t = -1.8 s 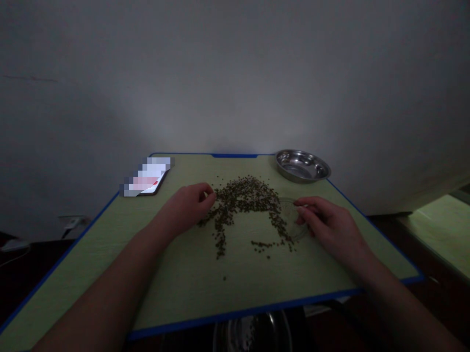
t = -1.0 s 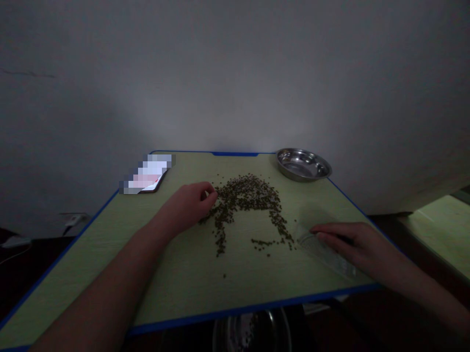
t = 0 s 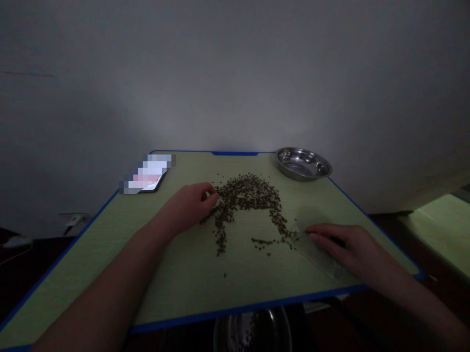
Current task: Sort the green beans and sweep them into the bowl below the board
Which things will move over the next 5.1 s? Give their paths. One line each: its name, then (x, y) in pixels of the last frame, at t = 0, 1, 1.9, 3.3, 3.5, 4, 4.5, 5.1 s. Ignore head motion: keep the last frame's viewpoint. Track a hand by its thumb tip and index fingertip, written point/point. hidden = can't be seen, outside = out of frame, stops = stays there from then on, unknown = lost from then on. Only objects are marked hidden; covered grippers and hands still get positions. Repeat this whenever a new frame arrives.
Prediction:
clear plastic protractor: (317, 251) (304, 251) (274, 241) (242, 272) (244, 270) (264, 257) (277, 263) (270, 263)
right hand: (314, 235)/(303, 235) (302, 234)/(293, 231) (269, 224)/(266, 229) (231, 258)/(234, 262) (234, 259)/(235, 263) (254, 248)/(256, 253) (268, 253)/(268, 257) (260, 253)/(262, 259)

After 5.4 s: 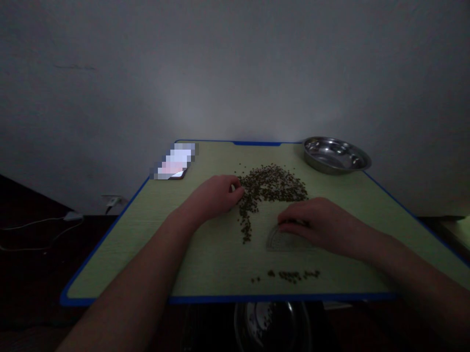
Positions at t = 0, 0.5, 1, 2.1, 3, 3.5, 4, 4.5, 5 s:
clear plastic protractor: (291, 239) (288, 200) (261, 265) (287, 264) (300, 263) (295, 272) (294, 276) (294, 276) (290, 277)
right hand: (279, 227)/(279, 230) (282, 194)/(281, 197) (265, 254)/(267, 262) (283, 246)/(289, 262) (290, 247)/(287, 251) (284, 258)/(280, 260) (282, 261)/(277, 265) (284, 260)/(277, 265) (285, 262)/(281, 268)

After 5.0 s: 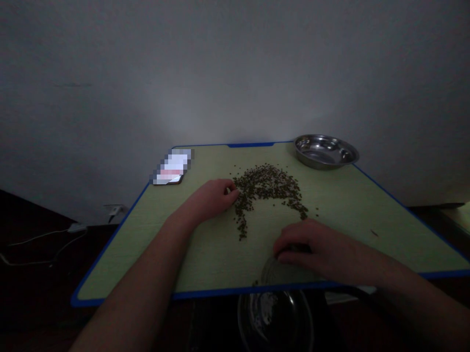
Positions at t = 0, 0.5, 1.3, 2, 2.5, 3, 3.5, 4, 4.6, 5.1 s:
clear plastic protractor: (285, 269) (272, 266) (290, 249) (334, 193) (334, 214) (338, 226) (334, 244) (334, 247) (323, 226) (340, 221)
left hand: (240, 192)/(235, 198) (238, 192)/(234, 198) (239, 191)/(235, 197) (235, 181)/(232, 187) (237, 183)/(234, 189) (239, 185)/(236, 191) (240, 187)/(237, 193) (241, 188)/(238, 193) stops
right hand: (280, 256)/(277, 261) (260, 252)/(256, 257) (283, 237)/(283, 243) (336, 183)/(332, 190) (331, 200)/(326, 205) (336, 213)/(330, 218) (338, 230)/(330, 232) (339, 236)/(329, 237) (320, 216)/(314, 218) (337, 206)/(334, 213)

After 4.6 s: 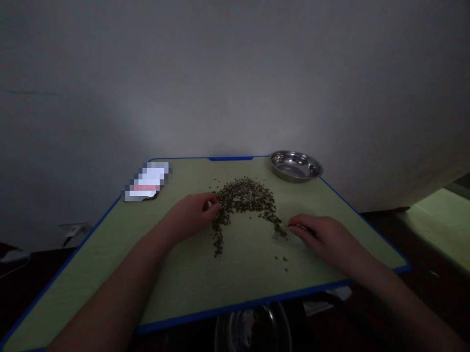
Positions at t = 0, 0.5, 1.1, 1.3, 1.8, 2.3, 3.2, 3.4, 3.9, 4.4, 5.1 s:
clear plastic protractor: (295, 238) (309, 232) (310, 240) (316, 248) (311, 248) (306, 244) (309, 229) (307, 238) (299, 239) (289, 231) (281, 216)
right hand: (292, 228)/(288, 230) (306, 219)/(304, 224) (306, 223)/(303, 230) (312, 231)/(308, 236) (309, 231)/(304, 234) (304, 228)/(299, 233) (313, 228)/(311, 232) (317, 238)/(312, 241) (305, 235)/(301, 238) (288, 227)/(285, 230) (277, 213)/(273, 213)

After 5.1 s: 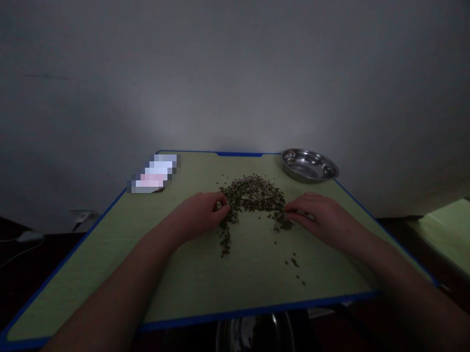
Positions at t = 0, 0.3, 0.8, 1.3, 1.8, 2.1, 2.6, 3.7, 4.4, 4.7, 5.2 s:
clear plastic protractor: (292, 218) (285, 212) (288, 227) (295, 254) (296, 274) (289, 280) (286, 289) (287, 252) (301, 236) (313, 183) (245, 183)
left hand: (229, 208)/(226, 212) (225, 203)/(221, 207) (223, 202)/(219, 207) (226, 203)/(220, 207) (228, 204)/(222, 209) (229, 205)/(223, 208) (228, 206)/(224, 209) (211, 191)/(211, 199) (216, 193)/(217, 202) (213, 184)/(213, 194) (239, 185)/(236, 182)
right hand: (288, 214)/(284, 214) (281, 207)/(276, 207) (286, 219)/(281, 222) (289, 240)/(284, 246) (292, 256)/(288, 262) (285, 264)/(282, 270) (281, 277)/(278, 282) (294, 246)/(287, 244) (316, 222)/(306, 229) (315, 167)/(306, 173) (254, 181)/(252, 177)

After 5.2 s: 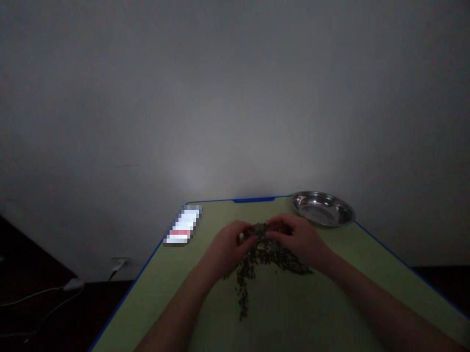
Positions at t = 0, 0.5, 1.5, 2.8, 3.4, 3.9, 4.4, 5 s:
clear plastic protractor: (261, 233) (256, 241) (238, 324) (212, 257) (241, 268) (258, 278) (223, 271) (218, 285)
left hand: (256, 236)/(253, 231) (248, 238)/(249, 236) (232, 321)/(239, 322) (210, 257)/(214, 245) (235, 265)/(245, 253) (253, 272)/(266, 264) (220, 268)/(227, 258) (224, 274)/(223, 271)
right hand: (269, 231)/(267, 227) (273, 235)/(271, 233) (283, 227)/(284, 233) (283, 230)/(284, 236) (283, 231)/(285, 238) stops

